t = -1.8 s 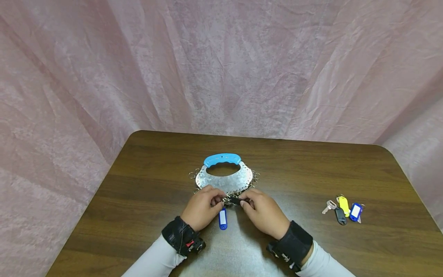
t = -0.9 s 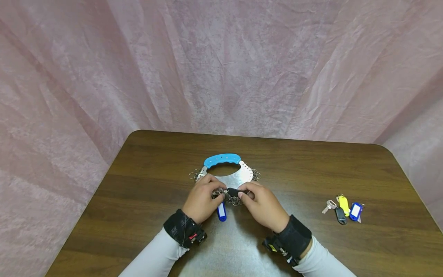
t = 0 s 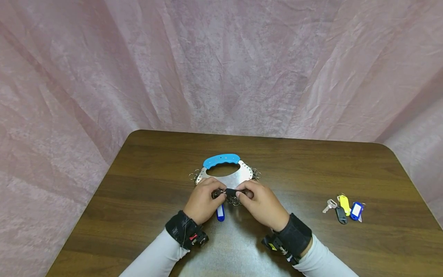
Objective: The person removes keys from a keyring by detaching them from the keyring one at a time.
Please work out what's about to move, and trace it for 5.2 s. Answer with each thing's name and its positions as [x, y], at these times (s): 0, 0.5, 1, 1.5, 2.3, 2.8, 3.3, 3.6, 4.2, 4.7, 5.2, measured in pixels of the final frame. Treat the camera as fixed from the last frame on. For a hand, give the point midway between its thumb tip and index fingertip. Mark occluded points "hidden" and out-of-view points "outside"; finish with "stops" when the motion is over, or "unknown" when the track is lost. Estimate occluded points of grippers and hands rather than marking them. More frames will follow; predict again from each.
key with black tag: [233, 192] [233, 196] [234, 197] [236, 199] [241, 196] stops

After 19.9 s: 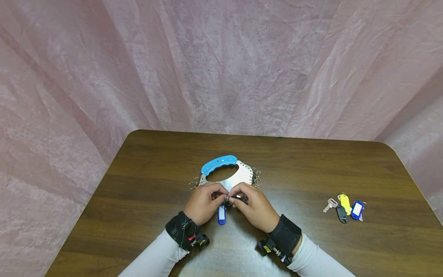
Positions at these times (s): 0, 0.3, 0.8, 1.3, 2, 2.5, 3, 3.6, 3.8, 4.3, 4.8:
key with black tag: [239, 199] [239, 198] [239, 198] [239, 198] [241, 197] [245, 195] [257, 197] [282, 200] [291, 200] [314, 204] [330, 207]
right hand: [228, 197] [228, 197] [228, 197] [228, 197] [230, 195] [234, 194] [245, 195] [269, 197] [277, 197] [299, 199] [316, 204]

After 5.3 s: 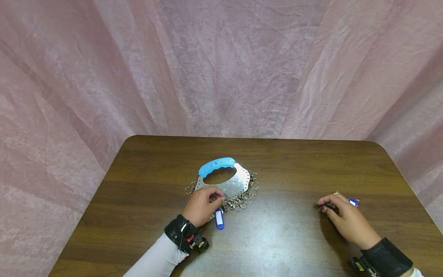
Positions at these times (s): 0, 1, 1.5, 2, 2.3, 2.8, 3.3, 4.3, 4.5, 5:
right hand: [318, 206] [318, 211] [319, 212] [320, 211] [320, 211] [318, 210] [304, 208] [268, 214] [257, 217] [239, 221]

